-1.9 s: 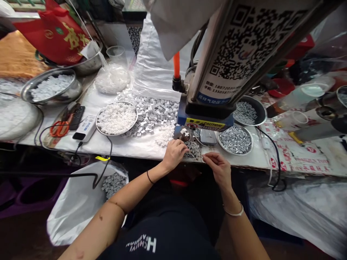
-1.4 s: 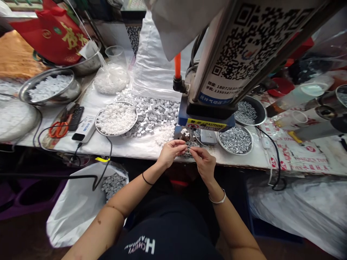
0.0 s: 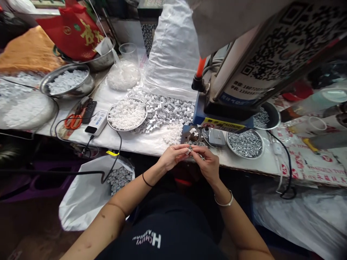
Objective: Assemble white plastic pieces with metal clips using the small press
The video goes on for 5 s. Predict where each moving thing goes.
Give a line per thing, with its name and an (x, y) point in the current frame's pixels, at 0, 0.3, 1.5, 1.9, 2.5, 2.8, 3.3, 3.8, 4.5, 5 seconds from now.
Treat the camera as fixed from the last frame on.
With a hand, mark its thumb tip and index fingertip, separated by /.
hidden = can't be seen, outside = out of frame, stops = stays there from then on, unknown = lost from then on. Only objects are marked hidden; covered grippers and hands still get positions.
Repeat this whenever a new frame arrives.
thin metal tweezers: (198, 155) (199, 159) hidden hidden hidden (202, 157) (201, 159) (207, 135) (207, 138) (207, 140)
small white plastic piece: (189, 150) (189, 150) (194, 156) (193, 159) (202, 149) (194, 148) (193, 152) (198, 132) stops
left hand: (189, 149)/(191, 146) (189, 150)/(191, 149) (165, 232)/(195, 186) unknown
right hand: (193, 153)/(191, 151) (193, 155)/(188, 152) (196, 162)/(194, 158) (196, 165)/(194, 160) (204, 154)/(204, 151) (198, 154)/(194, 148) (197, 157)/(193, 152) (200, 133)/(199, 131) (206, 136)/(200, 132) (215, 143)/(210, 139)

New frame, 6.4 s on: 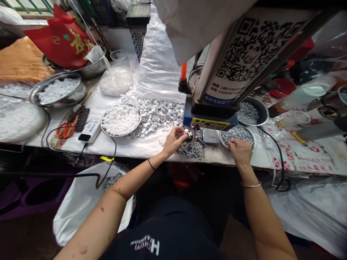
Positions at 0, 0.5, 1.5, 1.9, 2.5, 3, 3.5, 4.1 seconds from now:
thin metal tweezers: hidden hidden (205, 154) (198, 154) (192, 148) (193, 152) (198, 150) hidden
small white plastic piece: hidden hidden hidden hidden hidden (166, 120) (187, 147) (186, 149)
left hand: (187, 136)/(185, 132) (186, 149)/(189, 146) (189, 150)/(189, 152) (189, 148)/(186, 148) (169, 124)/(170, 123) (164, 123)/(168, 120) (186, 147)/(188, 144) (187, 148)/(191, 146)
right hand: (229, 142)/(229, 143) (238, 140)/(239, 139) (206, 155)/(205, 153) (193, 151)/(191, 150) (192, 150)/(190, 147) (192, 153)/(192, 150) (191, 147)/(189, 145) (191, 152)/(185, 148)

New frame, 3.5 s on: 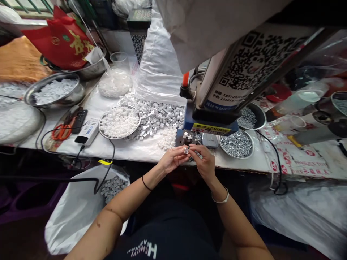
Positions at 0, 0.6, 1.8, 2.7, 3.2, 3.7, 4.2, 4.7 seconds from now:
thin metal tweezers: (197, 154) hidden hidden hidden (194, 158) (201, 138) hidden hidden
small white plastic piece: (187, 151) (186, 152) (186, 152) (187, 149) (189, 149) (190, 136) stops
left hand: (185, 150)/(188, 147) (187, 152)/(190, 149) (188, 150)/(190, 148) (190, 151)/(193, 148) (190, 151)/(194, 147) (187, 135)/(191, 133) (188, 135)/(192, 134) (192, 143)/(193, 134)
right hand: (191, 150)/(189, 149) (190, 156)/(185, 152) (190, 157)/(185, 152) (190, 154)/(187, 148) (191, 156)/(187, 148) (194, 136)/(194, 134) (192, 138)/(188, 137) (192, 138)/(188, 139)

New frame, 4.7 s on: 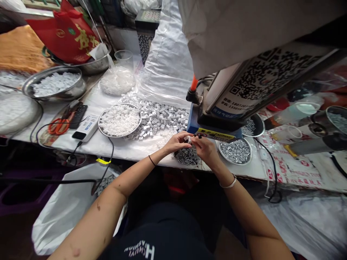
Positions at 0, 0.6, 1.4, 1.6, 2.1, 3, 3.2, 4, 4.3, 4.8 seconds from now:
thin metal tweezers: hidden (200, 149) (199, 138) (199, 139) (213, 148) (226, 157) (201, 161) hidden hidden (198, 165)
left hand: (192, 146)/(194, 138) (193, 144)/(194, 140) (190, 135)/(190, 134) (188, 138)/(189, 135) (189, 144)/(189, 141) (186, 153)/(187, 151) (188, 156)/(189, 152) (188, 154)/(186, 158) (188, 154)/(183, 160) (188, 157)/(184, 164)
right hand: (193, 142)/(188, 142) (209, 154)/(203, 143) (194, 134)/(193, 135) (194, 137)/(193, 138) (212, 147)/(210, 144) (222, 156)/(221, 153) (201, 161)/(198, 159) (191, 160)/(187, 158) (190, 163)/(185, 161) (190, 161)/(186, 162)

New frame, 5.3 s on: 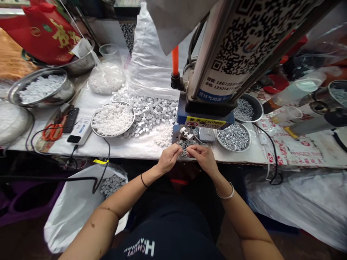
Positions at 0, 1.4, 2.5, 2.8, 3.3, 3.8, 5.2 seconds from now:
thin metal tweezers: (193, 150) hidden (195, 149) (193, 153) (195, 142) (196, 133) (198, 137)
small white plastic piece: hidden hidden (174, 137) (183, 149) (184, 149) (187, 132) (187, 132)
left hand: (181, 150)/(182, 155) (187, 153)/(187, 157) (173, 133)/(173, 133) (183, 145)/(184, 145) (183, 147)/(184, 147) (184, 129)/(186, 129) (189, 135)/(190, 130)
right hand: (187, 150)/(185, 152) (187, 153)/(185, 152) (192, 151)/(192, 148) (187, 149)/(184, 146) (186, 156)/(181, 152) (190, 131)/(189, 130) (195, 135)/(189, 130)

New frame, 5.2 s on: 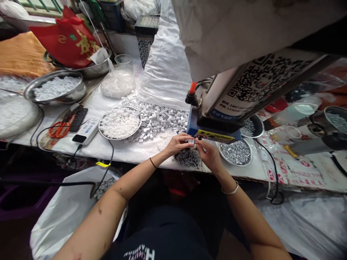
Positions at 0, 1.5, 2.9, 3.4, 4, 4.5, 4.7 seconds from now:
thin metal tweezers: (202, 148) (211, 150) (202, 152) (200, 158) (197, 159) (197, 163) (196, 166)
left hand: (193, 145)/(194, 140) (191, 137)/(189, 139) (189, 154)/(189, 154) (188, 157)/(188, 156) stops
right hand: (199, 145)/(193, 140) (210, 149)/(207, 147) (205, 159)/(205, 156) (199, 160)/(199, 157) (195, 159)/(194, 158) (193, 160)/(191, 159) (191, 162)/(188, 159)

